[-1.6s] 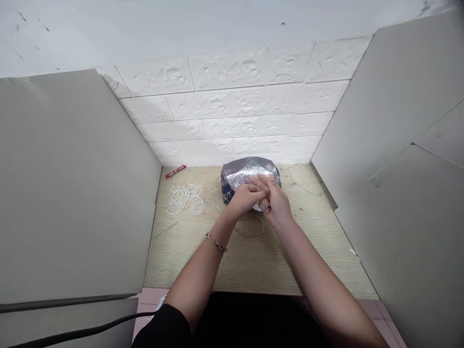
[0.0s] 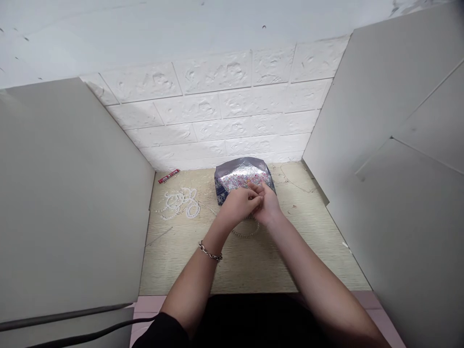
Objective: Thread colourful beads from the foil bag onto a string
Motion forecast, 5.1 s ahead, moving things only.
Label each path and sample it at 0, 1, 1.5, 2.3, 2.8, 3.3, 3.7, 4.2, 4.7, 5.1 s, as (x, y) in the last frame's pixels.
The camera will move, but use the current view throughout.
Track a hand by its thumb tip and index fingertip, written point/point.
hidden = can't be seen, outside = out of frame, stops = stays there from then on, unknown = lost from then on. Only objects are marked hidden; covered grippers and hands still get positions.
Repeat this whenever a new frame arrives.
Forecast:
left hand: (260, 199)/(258, 208) (253, 196)/(258, 198) (251, 201)/(252, 204) (255, 196)/(255, 198) (255, 196)/(254, 198) (248, 185)/(250, 183) (248, 184)/(242, 169) (244, 179)/(244, 179) (249, 184)/(250, 181) (248, 183)/(249, 182)
right hand: (262, 182)/(251, 184) (263, 181)/(254, 181) (266, 179)/(255, 180) (270, 180)/(253, 179) (268, 178)/(253, 179) (251, 182)/(254, 188) stops

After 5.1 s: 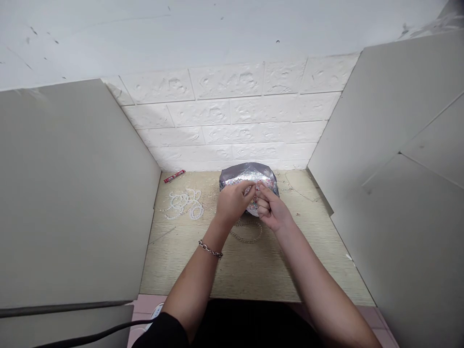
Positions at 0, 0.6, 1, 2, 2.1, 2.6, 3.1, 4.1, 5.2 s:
left hand: (255, 188)/(255, 186) (254, 187)/(254, 187) (256, 188)/(255, 187) (256, 188)/(256, 187) (256, 188)/(255, 187) (256, 189)/(256, 187) (256, 189)/(255, 187) (256, 189)/(256, 188) (255, 185)/(251, 197)

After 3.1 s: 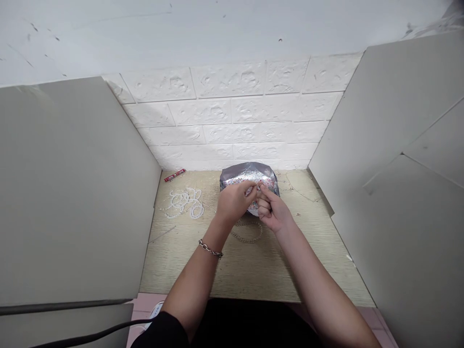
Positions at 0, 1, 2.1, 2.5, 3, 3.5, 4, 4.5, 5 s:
left hand: (257, 189)/(256, 187) (257, 189)/(256, 187) (255, 185)/(252, 196) (253, 184)/(254, 193) (257, 184)/(258, 197) (259, 185)/(258, 197) (264, 196)/(267, 200) (269, 205)/(271, 208) (267, 200)/(268, 207)
right hand: (261, 186)/(261, 186) (261, 186)/(261, 187) (258, 189)/(255, 188) (262, 187)/(258, 189) (259, 190)/(256, 190) (261, 186)/(263, 189) (274, 188)/(271, 185) (281, 186)/(271, 182) (280, 185)/(271, 182)

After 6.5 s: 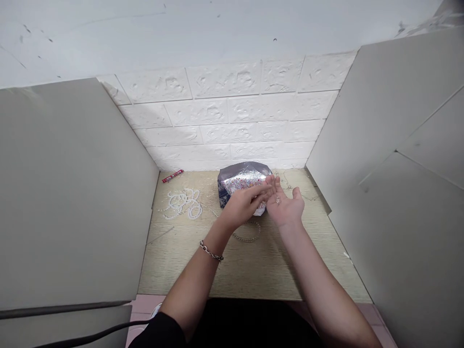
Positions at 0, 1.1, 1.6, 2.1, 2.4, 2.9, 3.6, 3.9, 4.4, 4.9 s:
left hand: (267, 197)/(272, 192) (269, 201)/(264, 203) stops
right hand: (297, 188)/(278, 178) (288, 185)/(274, 181) (286, 184)/(274, 181) (284, 184)/(273, 181) (284, 184)/(273, 181) (284, 184)/(273, 181) (281, 184)/(271, 182) (278, 184)/(269, 182) (275, 186)/(268, 184) (274, 185)/(268, 184)

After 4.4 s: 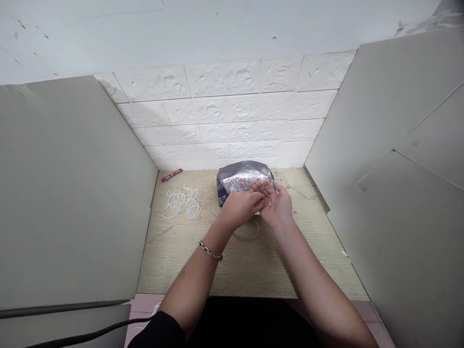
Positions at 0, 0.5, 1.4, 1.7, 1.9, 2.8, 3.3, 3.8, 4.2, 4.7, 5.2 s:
left hand: (264, 202)/(261, 206) (263, 201)/(262, 203) (264, 203)/(260, 206) (264, 203)/(262, 206) (265, 204)/(261, 207) (264, 204)/(263, 208) (263, 205)/(263, 209) (264, 205)/(264, 209) (259, 191)/(258, 189) (255, 189)/(255, 184) (254, 189)/(256, 183)
right hand: (273, 185)/(266, 183) (273, 184)/(266, 183) (272, 185)/(266, 184) (272, 184)/(266, 184) (272, 184)/(266, 183) (271, 185)/(265, 184) (264, 187)/(259, 186) (263, 188)/(259, 187) (263, 186)/(262, 188) (259, 182)/(262, 191) (259, 183)/(262, 190)

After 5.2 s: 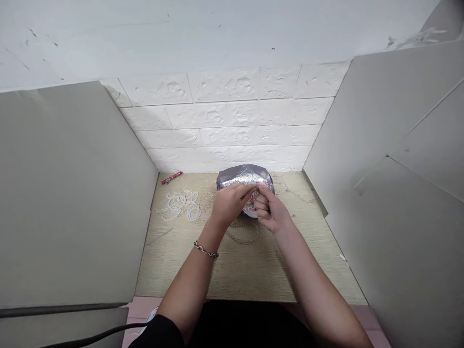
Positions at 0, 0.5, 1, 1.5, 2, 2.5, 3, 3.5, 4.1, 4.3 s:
left hand: (254, 192)/(256, 186) (252, 192)/(255, 185) (250, 192)/(253, 186) (249, 193)/(252, 186) (248, 193)/(252, 187) (247, 192)/(254, 185) (248, 191)/(251, 184) (250, 188)/(251, 189) (250, 189)/(253, 191) (252, 190)/(252, 195)
right hand: (259, 186)/(262, 193) (258, 187)/(259, 192) (258, 188)/(254, 185) (258, 188)/(254, 185) (258, 188)/(254, 186) (257, 188)/(254, 186) (255, 185)/(252, 188) (254, 186)/(251, 186) (256, 191)/(249, 188) (256, 192)/(252, 190)

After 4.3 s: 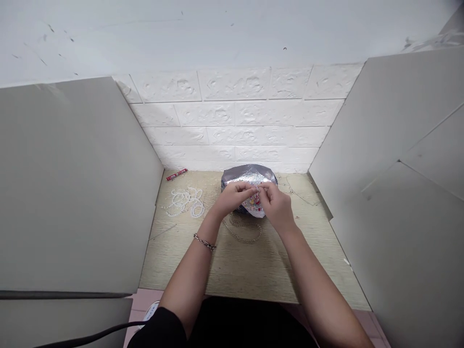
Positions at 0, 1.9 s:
right hand: (262, 191)/(257, 189) (373, 114)/(350, 112)

